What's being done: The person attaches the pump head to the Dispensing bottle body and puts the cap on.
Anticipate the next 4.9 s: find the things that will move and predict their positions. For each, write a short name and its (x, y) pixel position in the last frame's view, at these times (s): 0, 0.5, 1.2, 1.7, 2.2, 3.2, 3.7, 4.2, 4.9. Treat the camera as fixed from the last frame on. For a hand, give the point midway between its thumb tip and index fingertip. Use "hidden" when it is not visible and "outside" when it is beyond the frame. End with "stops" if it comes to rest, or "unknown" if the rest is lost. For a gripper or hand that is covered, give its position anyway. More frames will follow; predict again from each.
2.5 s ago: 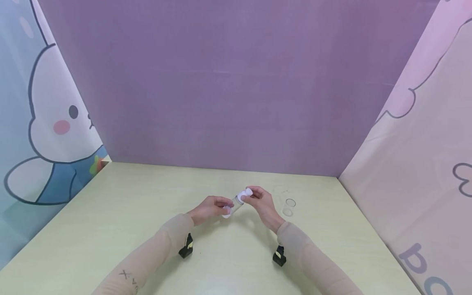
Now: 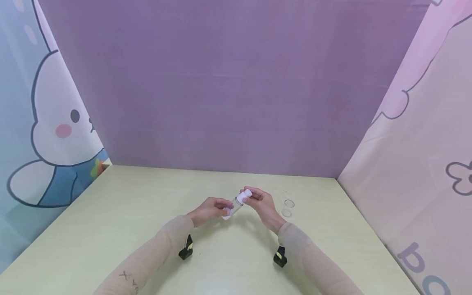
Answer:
white pump head: (245, 196) (245, 195) (244, 194) (244, 194) (245, 196) (240, 190) stops
clear plastic cap: (288, 208) (288, 208) (288, 208) (288, 208) (288, 208) (288, 208) (288, 208) (286, 208) (292, 194)
right hand: (242, 194) (242, 194) (242, 193) (243, 193) (244, 193) (291, 194) (289, 202) (285, 206) (291, 191)

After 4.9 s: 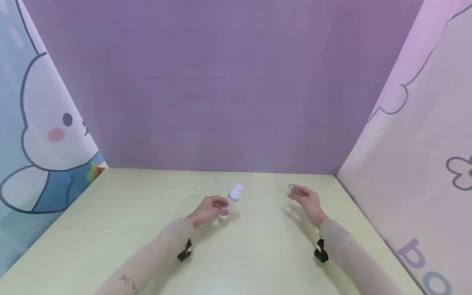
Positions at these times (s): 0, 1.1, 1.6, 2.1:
clear dispensing bottle body: (229, 206) (235, 207) (238, 202) (240, 201)
white pump head: (236, 192) (242, 192) (244, 187) (245, 187)
clear plastic cap: (291, 193) (260, 179) (249, 177) (245, 185)
left hand: (227, 208) (233, 209) (237, 204) (238, 203)
right hand: (289, 190) (261, 176) (250, 177) (244, 181)

